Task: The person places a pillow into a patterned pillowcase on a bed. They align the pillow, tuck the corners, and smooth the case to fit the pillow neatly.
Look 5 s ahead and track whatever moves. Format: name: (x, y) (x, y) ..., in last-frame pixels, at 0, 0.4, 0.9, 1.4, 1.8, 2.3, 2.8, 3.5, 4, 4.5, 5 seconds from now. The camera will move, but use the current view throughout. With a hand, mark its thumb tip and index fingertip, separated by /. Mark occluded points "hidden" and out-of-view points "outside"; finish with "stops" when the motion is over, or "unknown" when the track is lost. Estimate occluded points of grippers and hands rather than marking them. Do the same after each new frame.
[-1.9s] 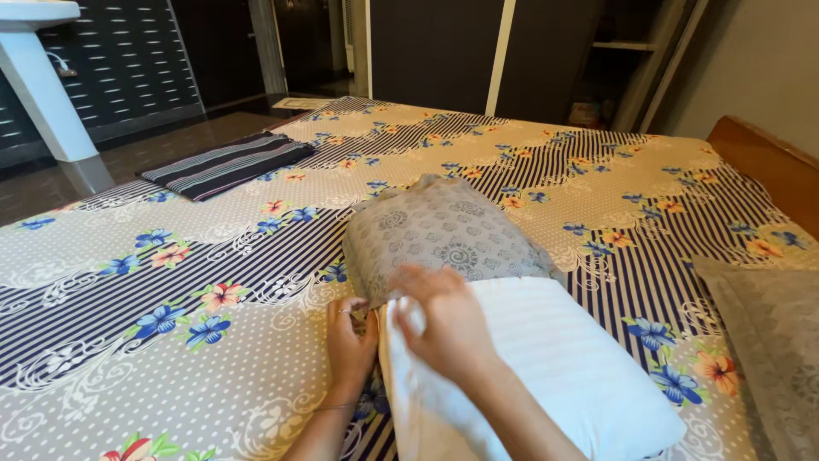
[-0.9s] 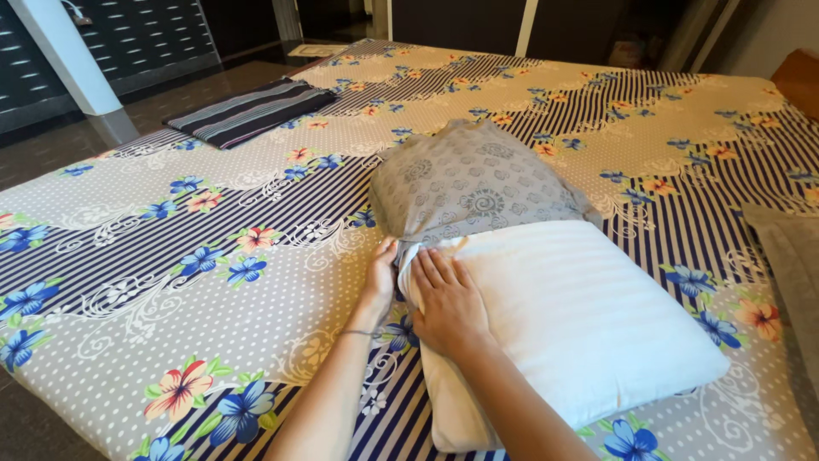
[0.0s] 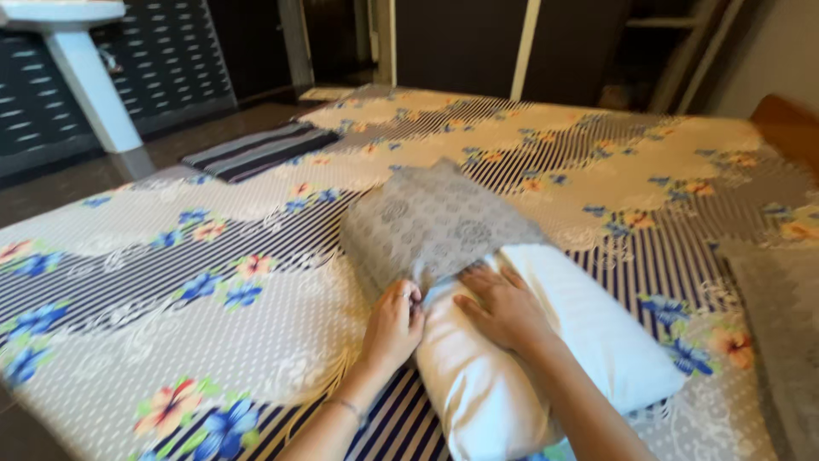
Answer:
white pillow: (537, 327) (516, 306) (531, 319) (517, 360) (510, 347) (521, 359) (520, 352) (542, 340) (524, 343) (521, 338) (535, 331)
grey patterned pillowcase: (438, 224) (431, 210) (425, 219) (443, 227) (442, 221) (439, 231) (442, 229) (439, 236) (435, 236) (437, 230) (429, 239)
left hand: (419, 303)/(415, 293) (485, 247)/(488, 227) (537, 231)/(537, 230) (569, 274)/(571, 274) (496, 272)/(498, 257) (383, 305)/(377, 282) (374, 311)/(373, 311) (394, 347)/(392, 348) (402, 324)/(372, 305) (401, 319)/(394, 323) (403, 346)/(393, 336)
right hand: (456, 300)/(463, 272) (532, 256)/(548, 245) (545, 260)/(551, 266) (543, 265)/(539, 264) (541, 278)/(549, 280) (424, 333)/(474, 273) (382, 331)/(384, 299) (406, 314)/(407, 294) (451, 434)/(453, 307) (509, 449)/(440, 345) (518, 444)/(457, 359)

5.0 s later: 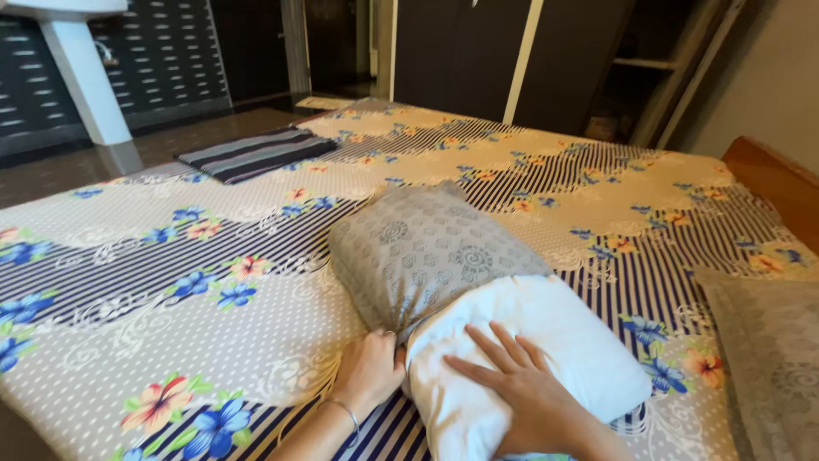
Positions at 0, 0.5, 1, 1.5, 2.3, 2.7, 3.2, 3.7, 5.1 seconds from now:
white pillow: (525, 339) (510, 349) (490, 356) (499, 399) (514, 378) (503, 377) (531, 360) (533, 383) (517, 392)
grey patterned pillowcase: (429, 250) (421, 245) (409, 245) (430, 260) (431, 260) (430, 258) (429, 253) (433, 273) (420, 265)
left hand: (399, 350)/(390, 340) (486, 272)/(491, 252) (526, 255)/(525, 252) (543, 319)/(546, 318) (403, 320)/(394, 307) (375, 316)/(379, 313) (396, 330)/(398, 347) (443, 366)/(435, 352) (541, 313)/(547, 308)
right hand: (506, 445)/(452, 362) (555, 303)/(565, 312) (541, 304)/(542, 276) (539, 322)/(540, 316) (410, 383)/(452, 315) (380, 395)/(399, 318) (412, 331)/(417, 318) (479, 375)/(483, 351) (551, 314)/(553, 299)

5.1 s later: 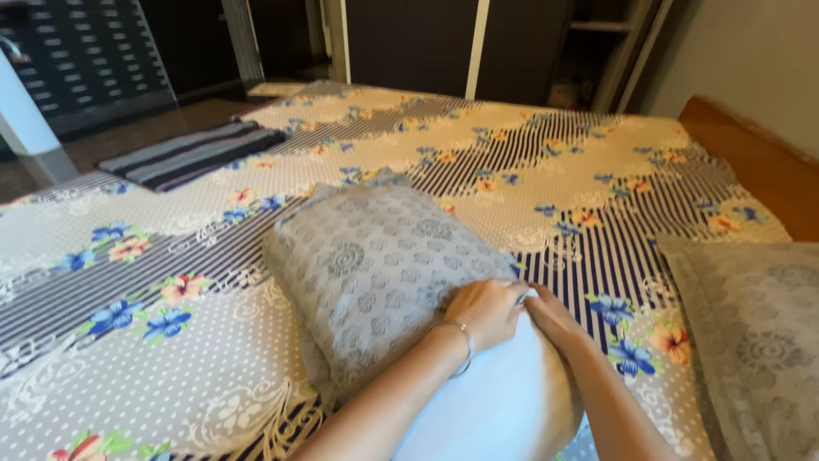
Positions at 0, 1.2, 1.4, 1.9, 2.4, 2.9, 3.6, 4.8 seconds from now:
white pillow: (499, 384) (515, 317) (516, 318) (513, 323) (518, 337) (546, 330) (513, 332) (532, 378)
grey patterned pillowcase: (381, 266) (372, 234) (379, 236) (378, 238) (376, 241) (390, 247) (383, 237) (424, 262)
left hand: (514, 305)/(521, 297) (408, 291)/(391, 277) (410, 316)/(389, 278) (413, 285)/(408, 275) (393, 295)/(398, 280) (442, 364)/(419, 301) (419, 281)/(426, 297) (473, 353)/(468, 335)
right hand: (527, 299)/(528, 283) (441, 326)/(438, 322) (433, 315)/(429, 283) (426, 313)/(428, 286) (410, 285)/(402, 280) (466, 261)/(455, 262) (515, 278)/(500, 270) (609, 236)/(615, 227)

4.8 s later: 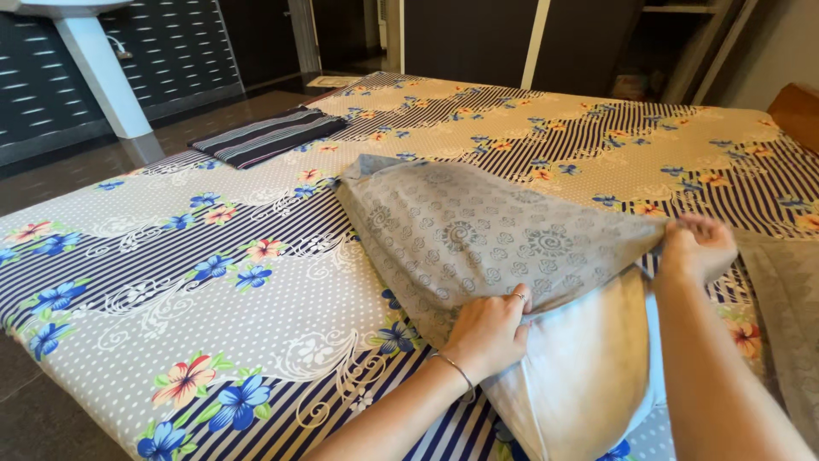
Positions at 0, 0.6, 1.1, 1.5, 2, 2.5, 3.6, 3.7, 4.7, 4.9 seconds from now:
white pillow: (582, 359) (589, 355) (573, 364) (605, 357) (589, 353) (611, 344) (603, 356) (598, 359) (573, 395) (577, 399)
grey patterned pillowcase: (480, 241) (487, 248) (473, 238) (468, 249) (470, 242) (461, 264) (462, 243) (459, 242) (484, 249) (489, 247)
left hand: (527, 324)/(524, 307) (527, 341)/(525, 325) (513, 333)/(506, 318) (462, 358)/(459, 328) (439, 309)/(459, 303) (492, 370)/(500, 360) (610, 270)/(585, 257) (612, 271)/(589, 255) (667, 303)/(667, 302) (646, 326)/(643, 306)
right hand: (675, 228)/(683, 219) (657, 255)/(658, 252) (596, 269)/(632, 251) (491, 375)/(528, 328) (483, 360)/(462, 324) (486, 332)/(482, 323) (628, 278)/(631, 297) (627, 279)/(635, 298) (624, 286)/(622, 277) (633, 296)/(636, 282)

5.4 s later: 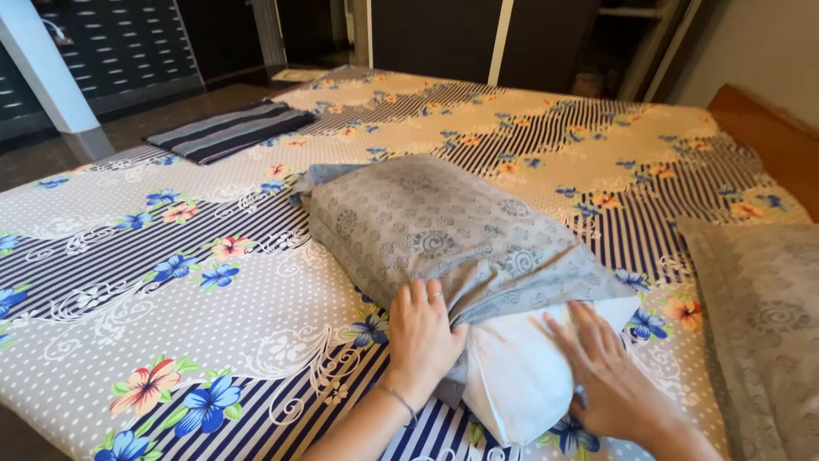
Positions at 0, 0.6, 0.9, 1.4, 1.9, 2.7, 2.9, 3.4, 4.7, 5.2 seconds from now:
white pillow: (525, 352) (496, 236) (472, 232) (448, 292) (461, 287) (501, 278) (493, 282) (480, 286) (446, 297) (448, 314)
grey patterned pillowcase: (448, 243) (407, 142) (394, 134) (385, 199) (383, 200) (398, 207) (387, 214) (383, 213) (359, 216) (354, 220)
left hand: (462, 324)/(433, 286) (499, 142)/(499, 141) (569, 157)/(566, 134) (373, 280)/(370, 252) (348, 283)/(355, 276) (383, 329)/(377, 325) (388, 336)/(372, 328) (356, 336)/(341, 333) (399, 293)/(386, 265) (446, 243)/(453, 222)
right hand: (565, 390)/(551, 311) (494, 266)/(522, 202) (511, 244)/(507, 241) (474, 297)/(484, 265) (363, 324)/(366, 277) (381, 304)/(386, 285) (393, 336)/(397, 316) (409, 364)/(373, 312) (472, 298)/(483, 250) (484, 269)/(497, 276)

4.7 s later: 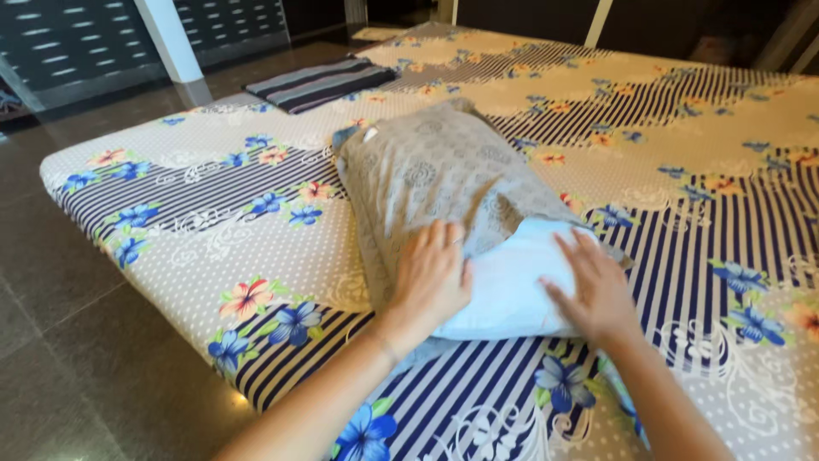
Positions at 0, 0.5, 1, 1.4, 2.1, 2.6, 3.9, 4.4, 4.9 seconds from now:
white pillow: (512, 279) (510, 298) (477, 298) (503, 326) (511, 297) (528, 268) (510, 274) outside outside
grey patterned pillowcase: (435, 186) (424, 192) (426, 187) (477, 197) (467, 200) (466, 182) (459, 198) (453, 68) outside
left hand: (466, 267)/(457, 238) (516, 225)/(527, 204) (605, 205)/(586, 207) (563, 285)/(571, 283) (412, 268)/(408, 243) (425, 202)/(426, 211) (390, 281)/(382, 294) outside outside
right hand: (542, 284)/(559, 236) (556, 256)/(567, 266) (517, 243)/(536, 214) (559, 260)/(558, 243) (433, 346)/(443, 276) (453, 286)/(428, 229) (603, 239)/(614, 243) outside outside

